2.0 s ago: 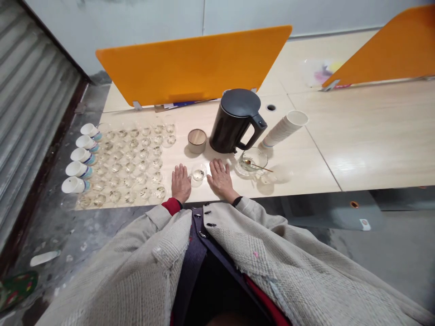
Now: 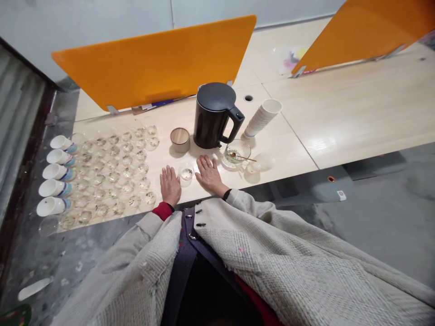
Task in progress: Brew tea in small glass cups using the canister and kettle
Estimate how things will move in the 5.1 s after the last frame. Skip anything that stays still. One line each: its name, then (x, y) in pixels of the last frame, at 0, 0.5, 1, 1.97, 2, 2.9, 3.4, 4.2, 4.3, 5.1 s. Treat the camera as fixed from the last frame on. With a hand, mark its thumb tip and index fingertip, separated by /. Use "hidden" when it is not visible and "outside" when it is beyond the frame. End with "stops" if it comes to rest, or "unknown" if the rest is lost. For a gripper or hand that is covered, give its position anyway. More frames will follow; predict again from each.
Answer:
long gold spoon: (242, 158) (242, 158) (242, 158) (230, 153) (226, 155) (193, 171) stops
right hand: (196, 173)/(197, 160) (198, 172)/(198, 161) (249, 162)/(258, 154) (249, 155)/(246, 156) (244, 157)/(240, 157) (194, 165)/(197, 170) (195, 162)/(198, 169) (197, 167)/(196, 172) (198, 168)/(195, 172) (200, 166)/(199, 171)

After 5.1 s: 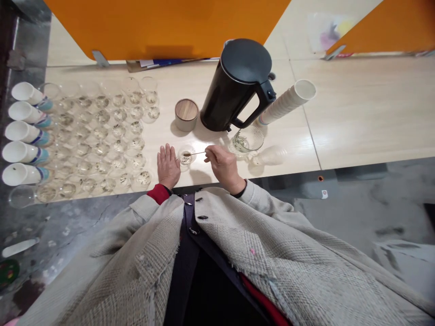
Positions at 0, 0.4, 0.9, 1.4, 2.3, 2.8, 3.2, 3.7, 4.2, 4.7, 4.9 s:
long gold spoon: (195, 154) (254, 141) (245, 148) (249, 149) stops
right hand: (207, 150)/(204, 155) (277, 144)/(268, 148) (260, 142)/(253, 146) (249, 156)/(253, 148) (190, 163)/(195, 147) stops

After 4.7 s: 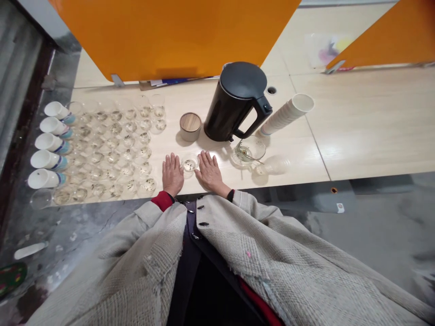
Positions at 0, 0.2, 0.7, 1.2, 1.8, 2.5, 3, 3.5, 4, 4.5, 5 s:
small clear cup: (190, 165) (190, 165) (190, 165) (190, 165) (189, 162) (163, 140) (161, 138) stops
small clear cup: hidden hidden hidden hidden hidden hidden hidden hidden (273, 169) (281, 163) (212, 159)
right hand: (195, 170)/(198, 155) (195, 170)/(198, 155) (195, 170)/(198, 156) (193, 173)/(198, 155) (187, 168)/(191, 156) (160, 145)/(163, 135) (161, 145)/(163, 132) (205, 171)/(202, 168) (273, 167)/(268, 167) (282, 163)/(276, 167) (215, 165)/(208, 168)

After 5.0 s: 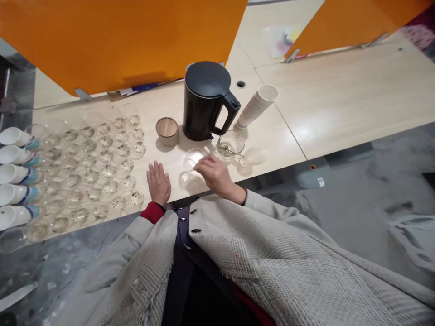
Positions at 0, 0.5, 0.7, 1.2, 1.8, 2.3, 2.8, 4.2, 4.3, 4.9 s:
small clear cup: (194, 162) (177, 166) stops
small clear cup: (136, 198) (136, 198) (136, 198) (136, 198) (136, 198) (136, 198) hidden (150, 199) (148, 196) (138, 166)
beige tea canister: (168, 135) (168, 135) (168, 135) (168, 136) (194, 157) (185, 187) stops
round wooden lid: (167, 127) (167, 127) (167, 127) (167, 128) (204, 152) (185, 182) stops
left hand: (166, 174)/(161, 163) (166, 176)/(162, 165) (166, 176)/(162, 165) (166, 176)/(163, 165) (166, 175)/(163, 164) (162, 174)/(163, 165) (146, 209)/(156, 189) (155, 201)/(143, 189) (155, 198)/(142, 185) (144, 165)/(131, 155)
right hand: (198, 168)/(192, 172) (177, 171)/(174, 172) (178, 164)/(174, 155) (163, 140)/(164, 120) (192, 165)/(201, 135) (181, 194)/(180, 169) stops

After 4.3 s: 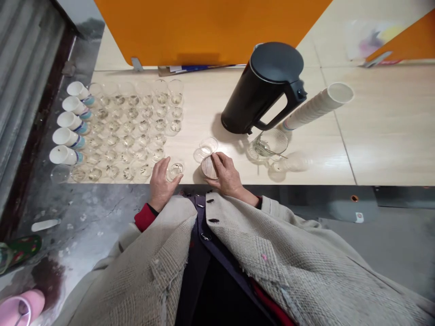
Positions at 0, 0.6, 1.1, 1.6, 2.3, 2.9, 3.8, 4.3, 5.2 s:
long gold spoon: (273, 152) (273, 152) (273, 152) (273, 152) (273, 152) (273, 152) (273, 152) (273, 152) (284, 149)
small clear cup: (174, 169) (172, 139) stops
round wooden lid: (211, 167) (212, 167) (212, 167) (213, 165) (213, 165) (213, 166) (232, 159) (238, 156) (238, 156)
left hand: (180, 174)/(171, 158) (178, 140)/(168, 126) (179, 140)/(171, 127) (180, 141)/(178, 139) (209, 183)/(204, 158) (215, 179)/(206, 156) (211, 182)/(203, 158) stops
right hand: (206, 178)/(210, 153) (205, 178)/(209, 151) (205, 178)/(209, 151) (205, 178)/(211, 151) (203, 181)/(208, 152) (203, 179)/(206, 154) (222, 166)/(229, 151) (264, 168)/(263, 169) (312, 164)/(301, 161)

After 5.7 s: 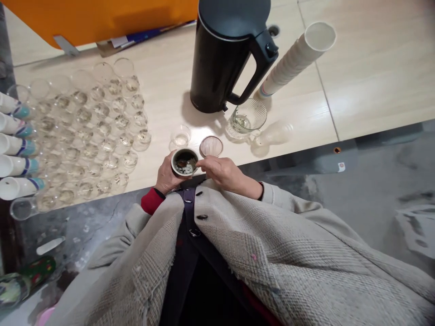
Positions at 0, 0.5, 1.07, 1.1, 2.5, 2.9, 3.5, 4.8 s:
long gold spoon: (192, 166) (190, 168) (197, 160) (196, 162) (201, 143) (188, 140) (256, 122) (251, 129)
right hand: (205, 167)/(195, 168) (200, 169)/(193, 170) (212, 156)/(206, 160) (211, 159)/(204, 162) (231, 141)/(224, 143) (204, 146)/(193, 146) (281, 130)/(272, 130) (206, 155)/(212, 134)

